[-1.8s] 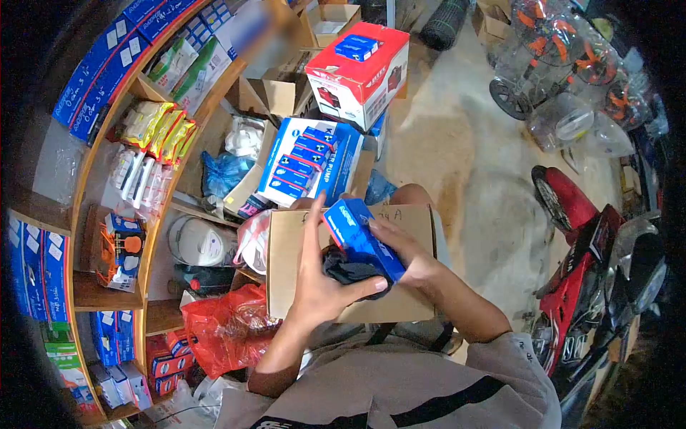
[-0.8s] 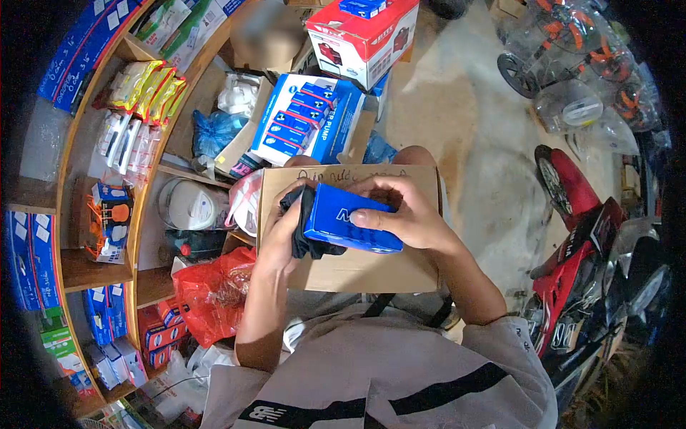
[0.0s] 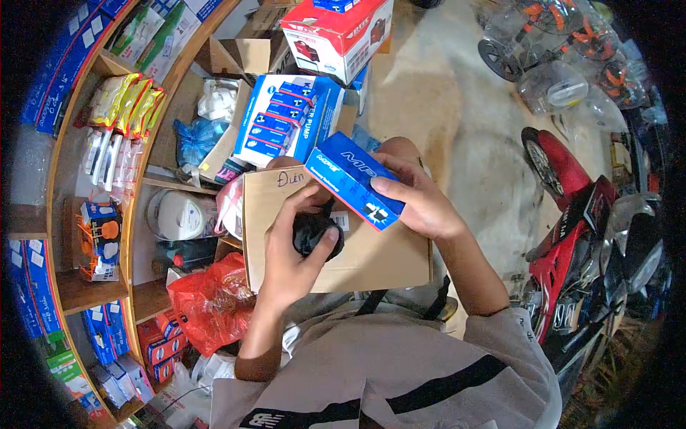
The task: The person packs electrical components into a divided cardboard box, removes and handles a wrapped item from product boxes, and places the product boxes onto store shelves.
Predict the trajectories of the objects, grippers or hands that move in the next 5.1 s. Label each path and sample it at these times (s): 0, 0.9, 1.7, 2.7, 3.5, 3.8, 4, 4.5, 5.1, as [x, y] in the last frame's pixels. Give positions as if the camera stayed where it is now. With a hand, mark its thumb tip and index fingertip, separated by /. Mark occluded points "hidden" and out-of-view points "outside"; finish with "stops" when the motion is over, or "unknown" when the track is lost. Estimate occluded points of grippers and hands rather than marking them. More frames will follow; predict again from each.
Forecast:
small blue MPE box: [355, 180] [379, 166] [344, 207] [337, 54] [324, 8] stops
small blue MPE box: [297, 91] [297, 91] [297, 91] [297, 91] [297, 91] [297, 91] [297, 91] [308, 81] [295, 126]
black cloth: [316, 234] [311, 219] [319, 234] [289, 198] [294, 187] [296, 185] [298, 187] [295, 183] [248, 208]
left hand: [328, 233]/[315, 188] [302, 223]/[294, 184] [329, 218]/[304, 199] [291, 187]/[275, 175] [298, 181]/[282, 165] [299, 178]/[285, 162] [301, 181]/[288, 164] [298, 175]/[284, 161] [229, 197]/[226, 187]
right hand: [376, 177]/[352, 167] [428, 162]/[349, 158] [352, 208]/[330, 213] [324, 58]/[332, 48] [318, 14]/outside [312, 16]/[316, 4] [297, 88]/[281, 72] [318, 92]/[316, 83] [321, 135]/[304, 107]

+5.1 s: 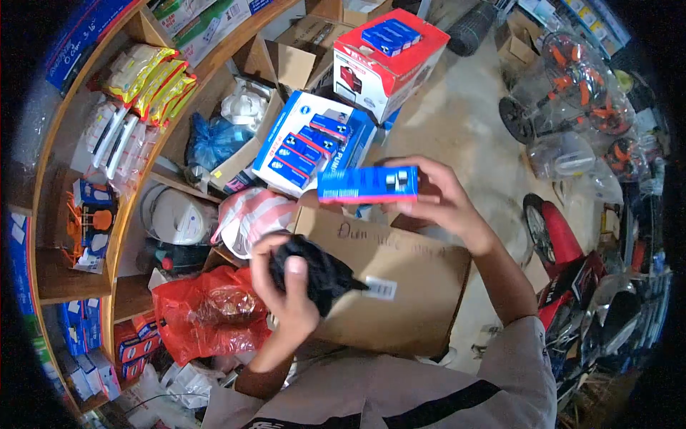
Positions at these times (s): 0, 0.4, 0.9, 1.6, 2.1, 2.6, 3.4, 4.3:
small blue MPE box: [368, 184] [393, 285] [376, 300] [401, 331] [363, 319] [411, 106] [386, 28] [386, 31]
black cloth: [314, 272] [362, 285] [302, 267] [313, 265] [362, 351] [368, 310] [370, 299] [370, 299]
left hand: [293, 256]/[285, 239] [396, 303]/[393, 286] [329, 275]/[321, 268] [314, 266]/[323, 266] [371, 305]/[380, 292] [368, 280]/[367, 243] [256, 153]/[256, 147] [307, 180]/[280, 144]
right hand: [399, 207]/[385, 170] [387, 307]/[387, 266] [388, 324]/[395, 272] [407, 355]/[431, 307] [369, 339]/[370, 299] [425, 106]/[418, 108] [389, 32]/[390, 25] [341, 138]/[338, 120]

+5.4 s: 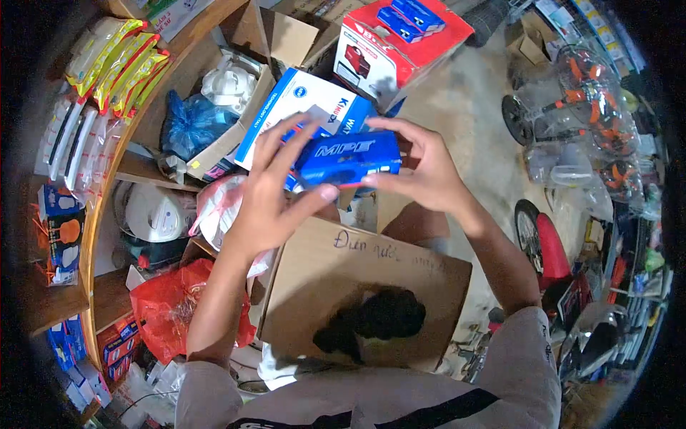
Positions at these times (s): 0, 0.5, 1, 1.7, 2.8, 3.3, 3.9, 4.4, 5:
small blue MPE box: [348, 159] [373, 318] [375, 323] [364, 315] [367, 322] [368, 322] [369, 322] [380, 332] [371, 338]
left hand: [327, 180]/[313, 125] [360, 334]/[365, 295] [359, 333]/[361, 304] [326, 303]/[326, 294] [350, 339]/[348, 309] [350, 342]/[359, 318] [360, 334]/[364, 318] [366, 352]/[382, 342] [356, 356]/[372, 343]
right hand: [367, 180]/[368, 124] [393, 332]/[396, 278] [393, 343]/[399, 294] [380, 334]/[415, 287] [391, 335]/[405, 295] [397, 331]/[389, 318] [404, 342]/[391, 327] [404, 351]/[394, 334] [400, 357]/[386, 328]

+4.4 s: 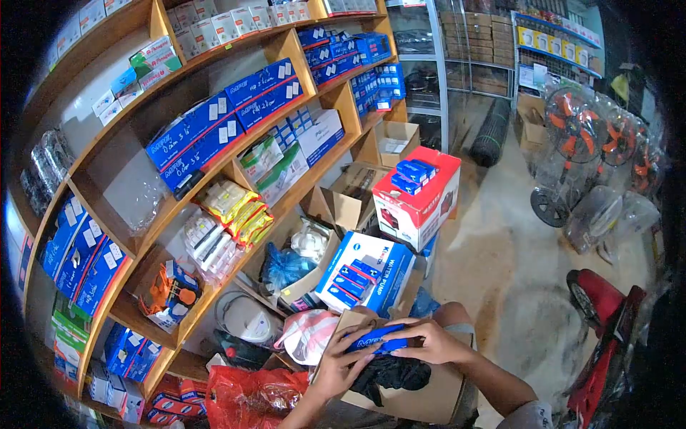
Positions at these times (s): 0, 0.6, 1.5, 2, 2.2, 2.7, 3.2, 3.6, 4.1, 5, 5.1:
left hand: [372, 358]/[379, 346] [364, 359]/[373, 346] [374, 354]/[380, 340] [373, 358]/[380, 347] [374, 356]/[381, 344] [363, 358]/[375, 343] [354, 356]/[364, 340] [352, 356]/[367, 342] [374, 354]/[380, 339] [378, 351]/[382, 338] [379, 349]/[383, 332]
right hand: [395, 354]/[384, 338] [391, 358]/[380, 336] [393, 354]/[381, 338] [392, 358]/[380, 343] [392, 354]/[381, 340] [392, 348]/[382, 336] [392, 349]/[381, 333] [395, 348]/[404, 337] [400, 349]/[401, 343] stops

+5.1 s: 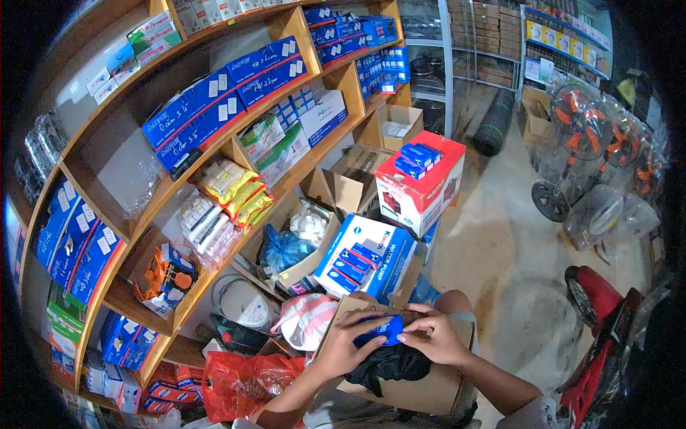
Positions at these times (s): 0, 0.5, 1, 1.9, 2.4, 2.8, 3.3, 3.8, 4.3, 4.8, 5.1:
small blue MPE box: [377, 330] [375, 332] [378, 329] [377, 330] [377, 331] [377, 331] [375, 332] [382, 298] [386, 297] [388, 301] [387, 304]
left hand: [384, 338]/[388, 321] [383, 345]/[388, 323] [384, 341]/[393, 319] [384, 343]/[393, 327] [381, 345]/[386, 334] [380, 348]/[389, 336] [379, 347]/[387, 327] [389, 310]/[386, 288] [381, 316]/[390, 293] [382, 325]/[393, 299] [376, 328]/[393, 302]
right hand: [400, 339]/[402, 333] [395, 344]/[399, 338] [395, 346]/[399, 330] [395, 345]/[397, 314] [394, 348]/[395, 316] [394, 349]/[394, 316] [394, 346]/[394, 314] [403, 296]/[395, 279] [405, 301]/[401, 272] [398, 318]/[402, 273] [399, 320]/[401, 277]

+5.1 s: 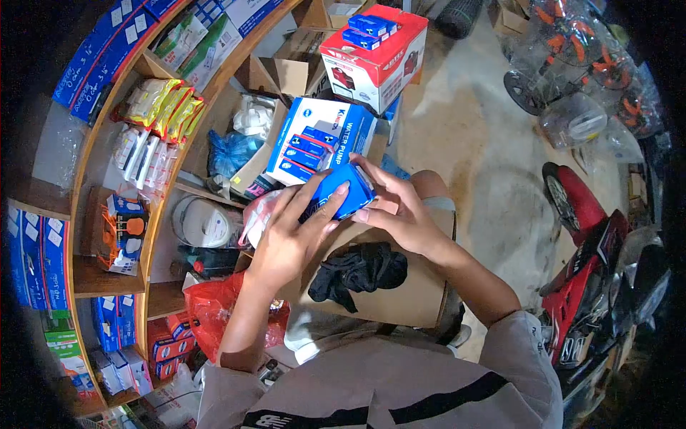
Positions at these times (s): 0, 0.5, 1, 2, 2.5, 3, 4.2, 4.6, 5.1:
small blue MPE box: [340, 193] [342, 200] [342, 200] [345, 207] [335, 205] [334, 207] [357, 208] [360, 208] [355, 212]
left hand: [332, 227]/[346, 190] [322, 234]/[355, 209] [337, 225]/[348, 195] [349, 232]/[331, 190] [322, 209]/[323, 190] [311, 207]/[323, 195] [347, 230]/[344, 203] [343, 226]/[345, 214] [337, 231]/[340, 222]
right hand: [358, 214]/[355, 155] [358, 222]/[352, 160] [357, 217]/[349, 167] [345, 211]/[352, 177] [346, 226]/[351, 169] [344, 227]/[356, 158] [353, 222]/[365, 179] [353, 217]/[359, 184] [355, 214]/[353, 187]

